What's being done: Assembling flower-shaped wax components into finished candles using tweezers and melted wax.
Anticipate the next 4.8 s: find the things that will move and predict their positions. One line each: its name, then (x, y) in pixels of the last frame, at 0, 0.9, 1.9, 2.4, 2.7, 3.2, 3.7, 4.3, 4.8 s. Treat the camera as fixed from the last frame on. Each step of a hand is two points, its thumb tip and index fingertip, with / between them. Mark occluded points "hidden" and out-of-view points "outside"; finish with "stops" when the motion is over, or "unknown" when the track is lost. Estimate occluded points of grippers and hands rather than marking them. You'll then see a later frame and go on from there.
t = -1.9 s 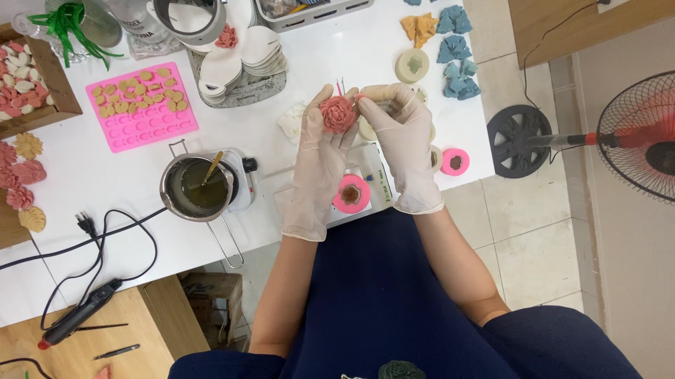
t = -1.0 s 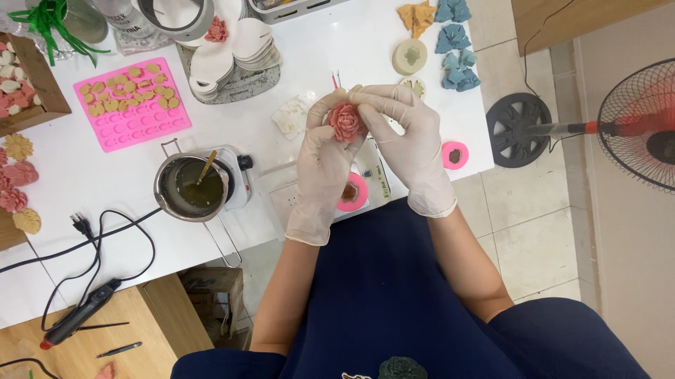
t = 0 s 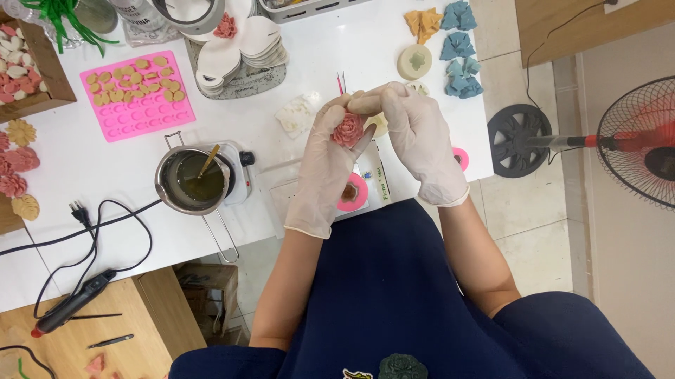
pink wax peony flower: (347, 128) (345, 125) (325, 125) (317, 135) (317, 137) (315, 141) (332, 60) (281, 42) (283, 50)
left hand: (334, 110)/(344, 99) (323, 105)/(352, 97) (301, 108)/(324, 101) (282, 116)/(318, 98) (274, 120)/(322, 101) (279, 129)/(316, 109) (213, 180)/(246, 153) (200, 217)/(229, 187) (211, 201)/(237, 176)
right hand: (384, 93)/(356, 106) (378, 108)/(357, 108) (359, 95)/(334, 91) (321, 162)/(308, 108) (321, 161)/(306, 112) (319, 162)/(301, 118) (329, 80)/(324, 41) (280, 58)/(274, 27) (287, 66)/(288, 24)

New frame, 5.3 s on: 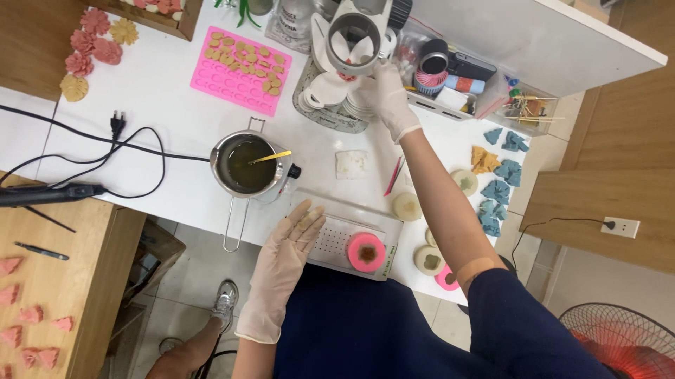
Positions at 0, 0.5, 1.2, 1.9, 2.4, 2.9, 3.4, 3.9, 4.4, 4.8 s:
small pink wax flower: (347, 76) (348, 78) (437, 111) (416, 129) (412, 125) (406, 125) stops
round pink silicone mold: (366, 253) (366, 253) (366, 253) (366, 253) (366, 253) (366, 253) (366, 251) (365, 252) (359, 255) (352, 257)
left hand: (285, 219)/(308, 205) (275, 221)/(298, 207) (319, 219)/(336, 208) (334, 250)/(345, 229) (348, 250)/(357, 231) (320, 231)/(322, 211) (341, 249)/(341, 208) (348, 262)/(359, 221) (347, 266)/(357, 226) (341, 264)/(352, 229)
right hand: (360, 81)/(360, 63) (344, 80)/(341, 71) (433, 123)/(436, 99) (414, 136)/(412, 119) (415, 133)/(411, 108) (453, 171)/(460, 145) (362, 282)/(382, 235) (365, 272)/(384, 233) (356, 271)/(374, 234) (348, 270)/(367, 233)

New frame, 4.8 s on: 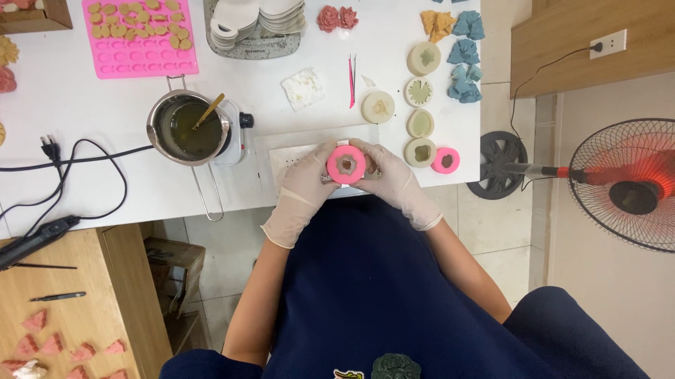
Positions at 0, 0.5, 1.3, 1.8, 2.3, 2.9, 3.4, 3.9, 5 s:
round pink silicone mold: (346, 164) (338, 168) (310, 164) stops
steel wax melting pot: (187, 127) (187, 127) (187, 127) (212, 129) (218, 125) (283, 132) (273, 127) (278, 126) (272, 120)
small gold spoon: (208, 112) (208, 112) (208, 112) (225, 113) (227, 116) (311, 120) (312, 110) (312, 125) (357, 140)
left hand: (342, 181)/(336, 142) (335, 182)/(330, 143) (179, 183)/(159, 174) (212, 176)/(255, 178) (223, 190)/(267, 199) (291, 202)/(326, 212) (274, 196)/(308, 213) (266, 194)/(291, 215) (252, 180)/(275, 202)
right hand: (351, 184)/(353, 141) (345, 186)/(349, 143) (366, 121)/(365, 83) (233, 106)/(238, 80) (246, 99)/(232, 89) (340, 93)/(322, 96) (348, 84)/(335, 92) (356, 94)/(342, 105) (404, 117)/(388, 124)

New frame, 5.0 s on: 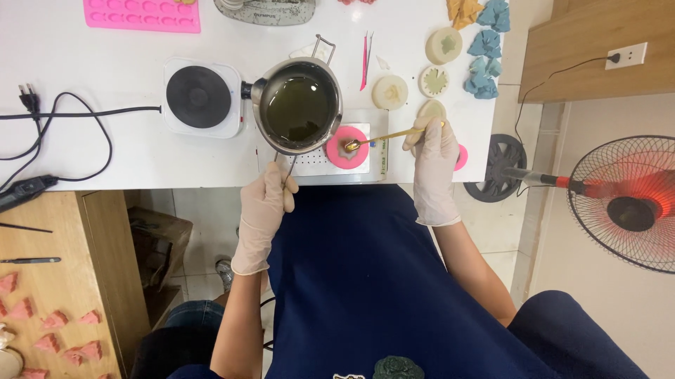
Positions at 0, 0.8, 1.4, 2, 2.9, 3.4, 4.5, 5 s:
steel wax melting pot: (298, 105) (292, 105) (298, 106) (315, 108) (329, 116) (309, 106) stops
small gold spoon: (387, 137) (381, 144) (387, 139) (355, 121) (376, 133) (387, 144) (385, 150) (393, 145)
left hand: (274, 166)/(293, 191) (268, 164)/(290, 190) (273, 165)/(293, 191) (285, 168)/(304, 194) (295, 169)/(309, 197) (279, 163)/(297, 189) stops
right hand: (438, 120)/(418, 125) (420, 142)/(408, 145) (444, 124)/(426, 128) (406, 108)/(388, 112) (427, 118)/(407, 123) (440, 130)/(422, 135) (430, 143)/(418, 146) (445, 133)/(428, 140)

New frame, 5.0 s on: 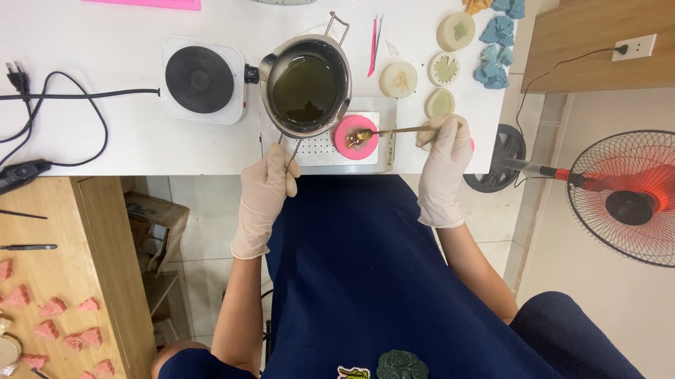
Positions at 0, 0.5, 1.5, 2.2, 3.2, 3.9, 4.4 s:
steel wax melting pot: (307, 86) (308, 89) (310, 89) (323, 92) (316, 89) (303, 87) (310, 89)
small gold spoon: (397, 131) (397, 132) (387, 143) (366, 103) (380, 112) (394, 135) (394, 132)
right hand: (450, 119)/(432, 127) (454, 119)/(435, 125) (427, 144)/(417, 149) (416, 94)/(400, 97) (436, 98)/(417, 101) (449, 121)/(430, 128) (451, 119)/(432, 124)

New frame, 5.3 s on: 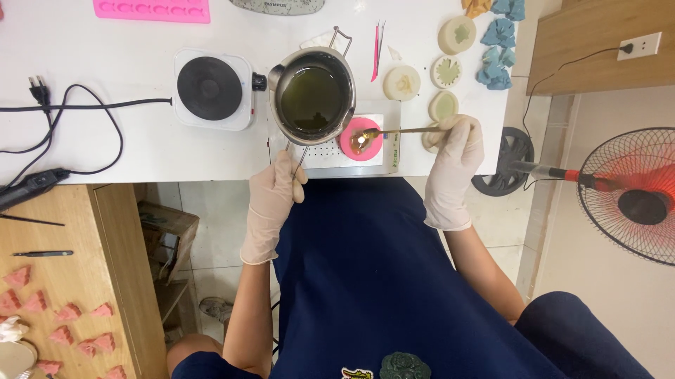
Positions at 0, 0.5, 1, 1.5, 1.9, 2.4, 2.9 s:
steel wax melting pot: (313, 96) (313, 99) (273, 99) (216, 100) (218, 96) (216, 103) (216, 103)
small gold spoon: (402, 132) (348, 97) (307, 99) (244, 90) stops
left hand: (284, 154)/(303, 183) (284, 156)/(305, 186) (254, 156)/(285, 184) (219, 151)/(252, 169) (223, 149)/(257, 162) (167, 172)/(184, 165) (119, 126)/(123, 116)
right hand: (462, 122)/(445, 127) (392, 87)/(374, 88) (375, 88)/(361, 75) (436, 87)/(421, 80) (453, 86)/(437, 79) (457, 90)/(442, 82) (407, 65)/(394, 49)

